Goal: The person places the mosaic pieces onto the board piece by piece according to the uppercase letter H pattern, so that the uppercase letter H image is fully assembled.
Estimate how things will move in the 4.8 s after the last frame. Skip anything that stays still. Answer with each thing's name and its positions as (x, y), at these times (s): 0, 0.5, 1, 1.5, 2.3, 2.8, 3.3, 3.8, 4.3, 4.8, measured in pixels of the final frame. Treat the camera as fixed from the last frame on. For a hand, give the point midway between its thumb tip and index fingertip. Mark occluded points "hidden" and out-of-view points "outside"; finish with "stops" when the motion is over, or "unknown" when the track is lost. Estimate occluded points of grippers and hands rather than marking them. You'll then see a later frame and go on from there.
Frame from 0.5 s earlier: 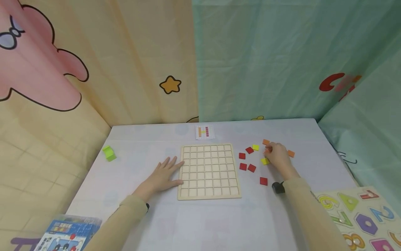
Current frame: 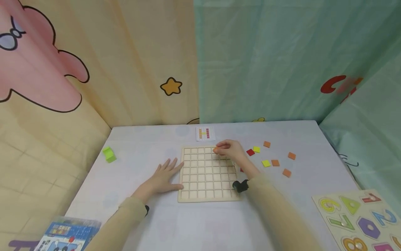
orange square mosaic tile: (216, 150) (194, 155) stops
orange square mosaic tile: (275, 163) (275, 163) (275, 163) (275, 163) (275, 163) (275, 163) (275, 163) (256, 157) (200, 160) (193, 162)
right hand: (215, 149) (191, 154) (192, 157) (215, 151) (277, 159) (276, 162) (274, 164) (254, 157) (199, 160) (191, 162)

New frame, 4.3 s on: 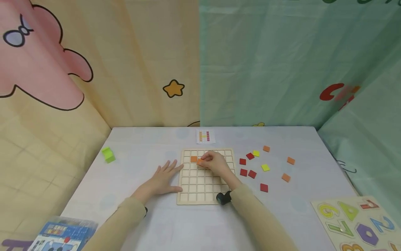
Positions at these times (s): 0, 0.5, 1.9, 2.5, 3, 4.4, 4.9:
orange square mosaic tile: (286, 178) (286, 178) hidden (285, 177) (286, 178) (194, 171) (193, 173)
right hand: (199, 162) (191, 165) (280, 171) (286, 176) (287, 179) (191, 171) (192, 173)

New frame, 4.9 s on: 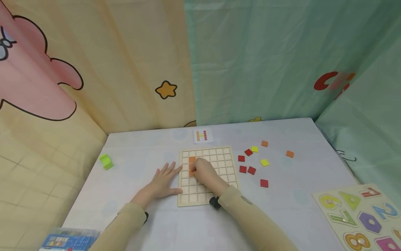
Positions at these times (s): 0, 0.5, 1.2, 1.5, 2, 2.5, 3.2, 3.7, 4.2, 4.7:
orange square mosaic tile: (290, 154) (290, 154) (290, 154) (289, 153) (289, 153) (289, 154) (238, 158) (200, 174) (193, 180) (192, 181)
right hand: (191, 173) (208, 163) (290, 147) (288, 150) (290, 153) (291, 154) (236, 157) (197, 174) (192, 180) (191, 182)

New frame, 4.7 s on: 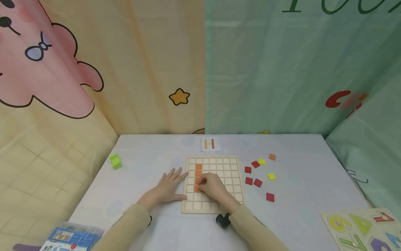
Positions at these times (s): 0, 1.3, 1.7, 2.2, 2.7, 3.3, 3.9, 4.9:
orange square mosaic tile: (273, 157) (273, 157) (273, 157) (272, 156) (273, 158) (273, 158) (226, 171) (199, 195)
right hand: (196, 188) (262, 153) (276, 151) (272, 154) (271, 159) (271, 159) (226, 172) (197, 196)

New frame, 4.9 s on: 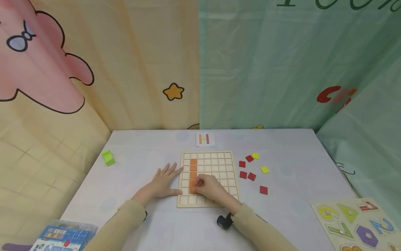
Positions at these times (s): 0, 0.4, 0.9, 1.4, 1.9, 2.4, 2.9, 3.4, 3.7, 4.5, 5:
yellow square mosaic tile: (264, 169) (264, 169) (264, 169) (264, 169) (264, 169) (265, 168) (264, 172) (255, 167) (233, 161) (202, 173) (200, 175)
right hand: (192, 190) (192, 191) (193, 189) (247, 163) (271, 165) (265, 170) (262, 173) (252, 168) (231, 162) (200, 173) (199, 175)

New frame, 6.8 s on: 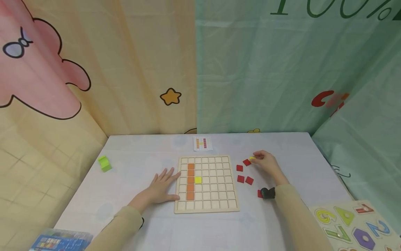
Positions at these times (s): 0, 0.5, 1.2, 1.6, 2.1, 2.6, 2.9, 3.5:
yellow square mosaic tile: (253, 158) (254, 161) (238, 164) (215, 171) (206, 177) stops
right hand: (252, 158) (252, 163) (236, 165) (214, 172) (205, 178) (204, 180) (204, 180) (246, 180)

